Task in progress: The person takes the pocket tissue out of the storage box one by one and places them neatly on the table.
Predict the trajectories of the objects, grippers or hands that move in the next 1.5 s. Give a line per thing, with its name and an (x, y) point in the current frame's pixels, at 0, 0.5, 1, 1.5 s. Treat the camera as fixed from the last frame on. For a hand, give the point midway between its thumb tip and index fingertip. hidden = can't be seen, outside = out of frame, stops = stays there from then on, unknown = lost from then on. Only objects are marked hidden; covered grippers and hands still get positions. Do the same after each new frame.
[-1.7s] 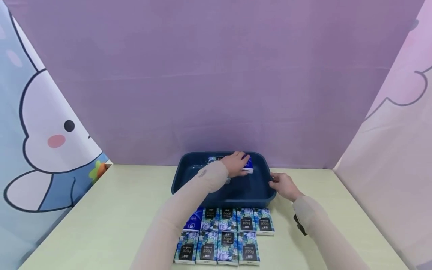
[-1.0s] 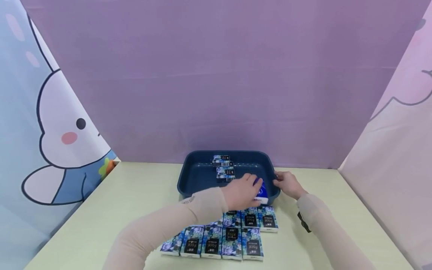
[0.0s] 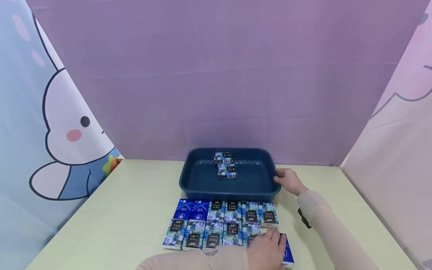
dark blue tissue pack: (284, 251) (278, 244) stops
left hand: (286, 256) (280, 250) (279, 246) (278, 247)

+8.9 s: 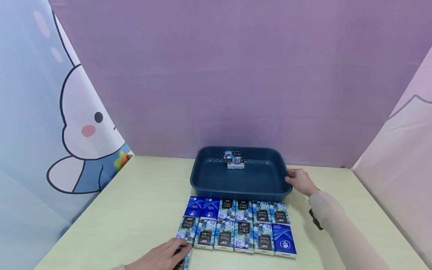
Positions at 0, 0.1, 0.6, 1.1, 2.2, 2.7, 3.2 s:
left hand: (189, 266) (188, 265) (188, 263) (188, 264) (225, 181) (229, 164) (234, 162)

